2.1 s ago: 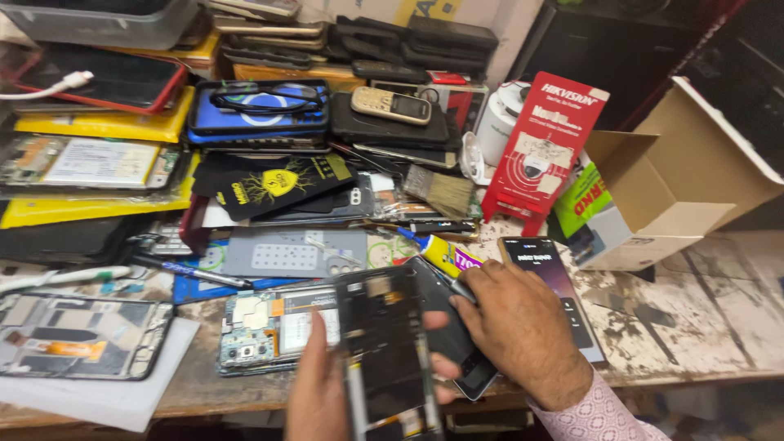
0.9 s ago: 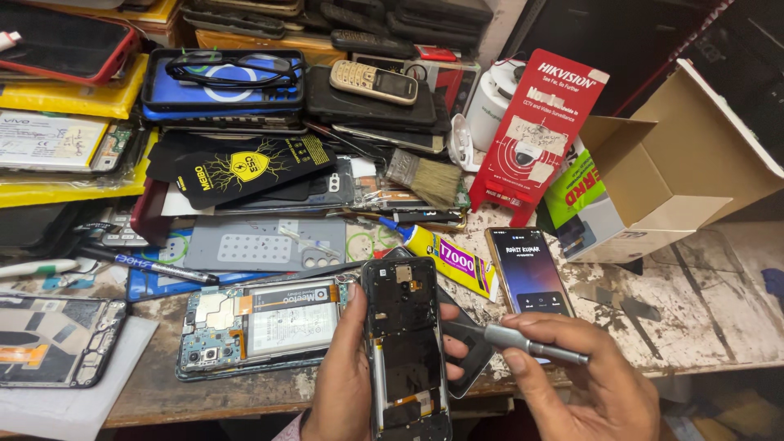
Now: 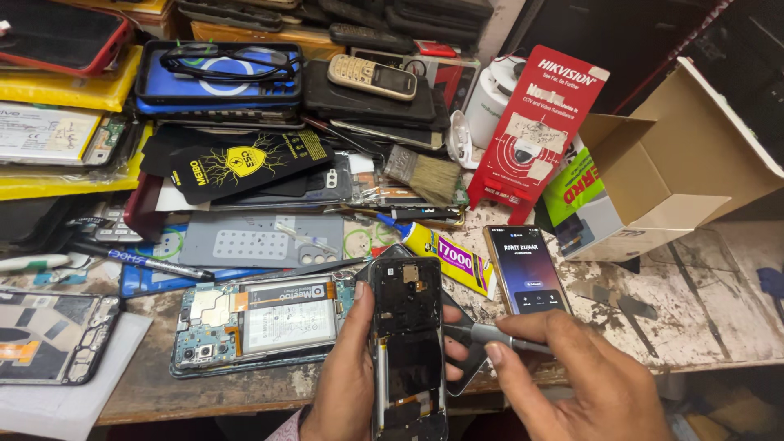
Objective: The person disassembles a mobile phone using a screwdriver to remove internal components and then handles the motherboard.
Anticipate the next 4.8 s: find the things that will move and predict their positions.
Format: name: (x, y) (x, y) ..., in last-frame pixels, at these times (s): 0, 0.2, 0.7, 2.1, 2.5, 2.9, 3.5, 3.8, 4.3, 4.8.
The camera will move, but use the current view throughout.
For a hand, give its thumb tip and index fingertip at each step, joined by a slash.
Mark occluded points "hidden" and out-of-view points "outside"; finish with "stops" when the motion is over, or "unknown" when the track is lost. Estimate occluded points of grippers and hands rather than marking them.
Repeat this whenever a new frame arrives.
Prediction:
opened black smartphone: (408, 349) (409, 349) (408, 351) (420, 375) (419, 369) (422, 371) (422, 368) (418, 364) (411, 364) (422, 375)
silver precision screwdriver: (496, 338) (488, 338) (491, 334) (480, 349) (487, 357) (469, 366) (483, 358) (470, 353) (491, 349) (487, 347)
black motherboard cover plate: (405, 299) (407, 298) (406, 298) (422, 325) (419, 320) (424, 321) (422, 316) (419, 312) (409, 313) (422, 335)
left hand: (359, 287)/(452, 313) (358, 285)/(451, 309) (357, 284)/(449, 307) (375, 306)/(458, 324) (374, 297)/(465, 325) (376, 305)/(446, 308) (377, 296)/(458, 317) (370, 296)/(451, 311) (363, 288)/(454, 304) (374, 317)/(460, 333)
right hand: (502, 356)/(516, 332) (488, 345)/(495, 323) (496, 333)/(495, 296) (485, 359)/(481, 337) (513, 374)/(510, 352) (477, 383)/(482, 363) (477, 382)/(481, 330) (476, 360)/(467, 320) (506, 378)/(495, 349) (504, 372)/(498, 347)

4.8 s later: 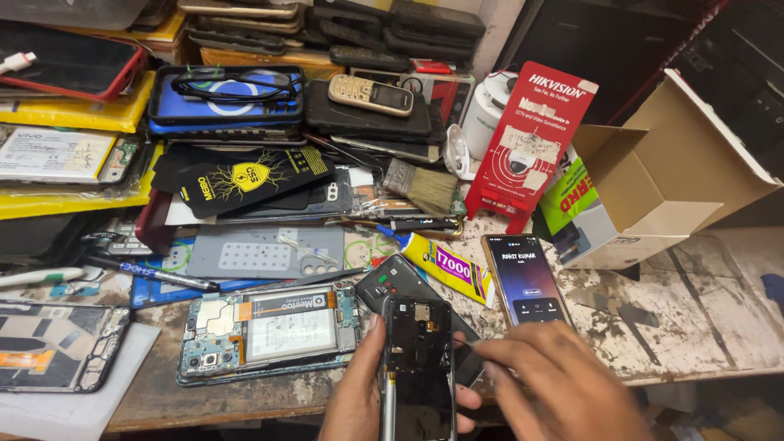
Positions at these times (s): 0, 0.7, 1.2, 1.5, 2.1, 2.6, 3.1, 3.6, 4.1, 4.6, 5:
silver precision screwdriver: (480, 348) (445, 368) (444, 366) (439, 360) (465, 359) (462, 355) (506, 338) (501, 338) (488, 338) stops
black motherboard cover plate: (419, 338) (423, 323) (423, 320) (420, 319) (423, 315) (419, 312) (403, 326) (409, 331) stops
left hand: (372, 321)/(456, 336) (377, 309)/(451, 321) (379, 308)/(449, 319) (376, 305)/(446, 317) (374, 300)/(439, 298) (373, 298)/(442, 307) (353, 309)/(432, 308) (359, 313)/(452, 328) (362, 315)/(444, 317) (364, 314)/(455, 332) (354, 319)/(429, 311)
right hand: (498, 372)/(490, 347) (452, 390)/(454, 364) (450, 377)/(451, 351) (450, 389)/(448, 361) (446, 392)/(460, 322) (453, 371)/(454, 330) (521, 361)/(513, 334) (513, 363)/(508, 331) (502, 363)/(497, 336) (485, 356)/(483, 317) (501, 361)/(496, 318)

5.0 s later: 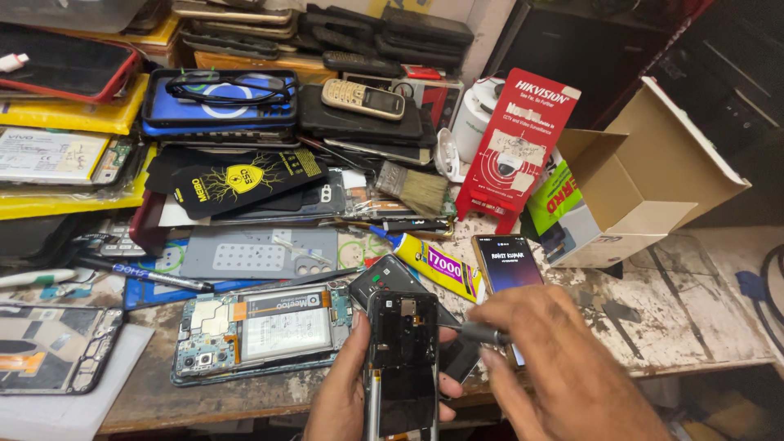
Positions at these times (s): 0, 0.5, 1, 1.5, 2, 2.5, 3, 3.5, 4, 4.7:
silver precision screwdriver: (484, 334) (494, 329) (488, 337) (487, 337) (479, 336) (490, 335) (483, 332) (491, 320) (486, 321) (495, 322)
left hand: (348, 320)/(423, 313) (358, 317)/(426, 312) (350, 317)/(416, 306) (354, 318)/(423, 308) (359, 322)/(439, 324) (358, 323)/(440, 328) (358, 321)/(428, 315) (364, 322)/(437, 313) (362, 325)/(426, 315) (364, 326)/(432, 318)
right hand: (493, 360)/(488, 317) (479, 351)/(497, 291) (498, 356)/(495, 330) (497, 355)/(495, 328) (483, 350)/(484, 320) (477, 344)/(482, 312) (488, 350)/(482, 330) (501, 343)/(498, 318) (485, 338)/(491, 312) (503, 345)/(495, 306)

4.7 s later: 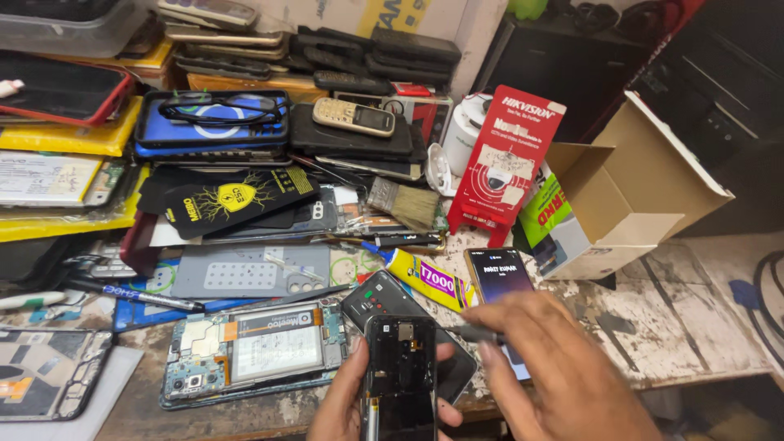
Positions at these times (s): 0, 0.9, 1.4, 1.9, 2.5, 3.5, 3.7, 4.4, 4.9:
silver precision screwdriver: (480, 334) (484, 333) (475, 355) (450, 344) (432, 350) (433, 342) (451, 343) (485, 334) (476, 352)
left hand: (353, 342)/(422, 332) (345, 336)/(415, 326) (355, 339)/(432, 340) (363, 341)/(439, 351) (367, 336)/(418, 331) (367, 341)/(436, 351) (367, 341)/(435, 350) (340, 341)/(407, 322) (361, 336)/(438, 340)
right hand: (489, 357)/(479, 319) (489, 356)/(483, 325) (478, 372)/(471, 344) (460, 361)/(457, 332) (445, 377)/(442, 343) (440, 355)/(440, 316) (437, 352)/(444, 296) (494, 356)/(490, 328) (485, 368)/(481, 340)

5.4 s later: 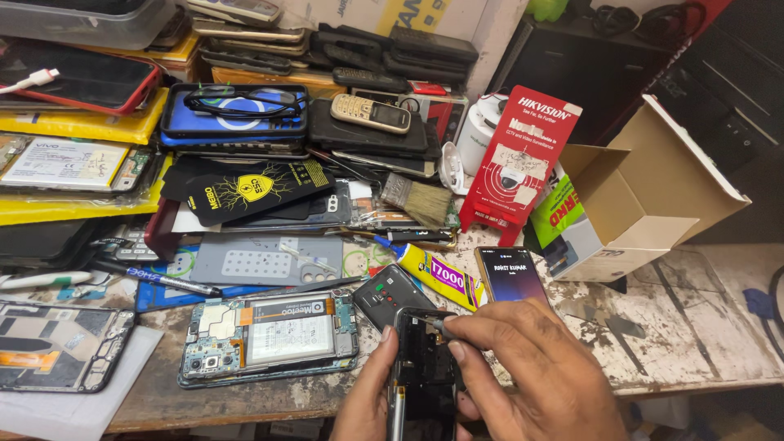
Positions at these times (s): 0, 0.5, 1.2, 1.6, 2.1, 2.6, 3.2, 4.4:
silver precision screwdriver: (453, 328) (464, 328) (477, 319) (467, 321) (483, 327) (467, 329) (498, 316) (597, 332)
black motherboard cover plate: (425, 348) (429, 347) (433, 342) (434, 344) (426, 344) (430, 348) (410, 344) (412, 330)
left hand: (384, 337)/(449, 342) (389, 336)/(452, 342) (394, 327)/(461, 346) (395, 328)/(467, 345) (383, 330)/(447, 331) (387, 333)/(461, 353) (364, 329)/(431, 315) (363, 313)/(437, 305)
right hand: (459, 352)/(458, 327) (459, 351)/(463, 307) (474, 347)/(482, 297) (481, 348)/(476, 307) (494, 350)/(488, 320) (472, 352)/(472, 322) (506, 336)/(504, 310) (589, 340)/(611, 334)

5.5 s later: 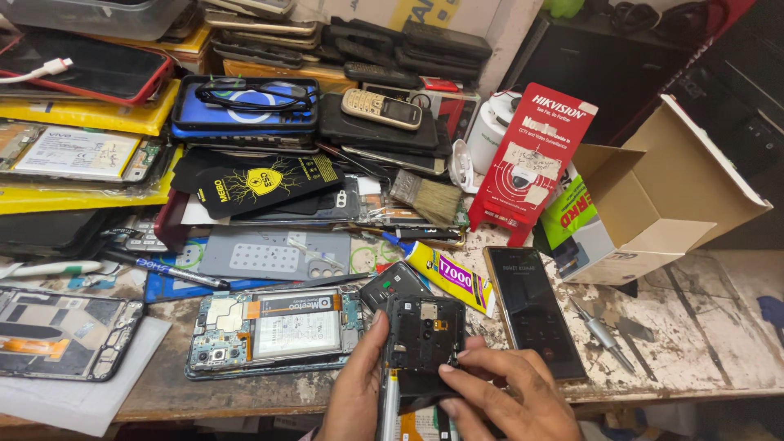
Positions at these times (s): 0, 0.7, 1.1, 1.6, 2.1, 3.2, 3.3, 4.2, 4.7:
opened black smartphone: (420, 377) (425, 372) (407, 376) (389, 376) (390, 376) (409, 380) (411, 377) (421, 391) (408, 378)
black motherboard cover plate: (426, 337) (449, 319) (531, 326) (456, 329) (457, 339) stops
left hand: (376, 317)/(420, 310) (388, 310)/(464, 327) (359, 316)/(434, 315) (334, 318)/(414, 313) (337, 314)/(416, 309) (356, 319)/(420, 314) (359, 319)/(423, 315) (372, 338)/(425, 324) (348, 319)/(432, 324)
right hand: (448, 400)/(447, 372) (503, 345)/(497, 335) (549, 332)/(554, 322) (472, 353)/(474, 340) (486, 371)/(470, 344) (414, 404)/(410, 368) (439, 390)/(444, 354) (414, 375)/(441, 300) (513, 374)/(518, 331)

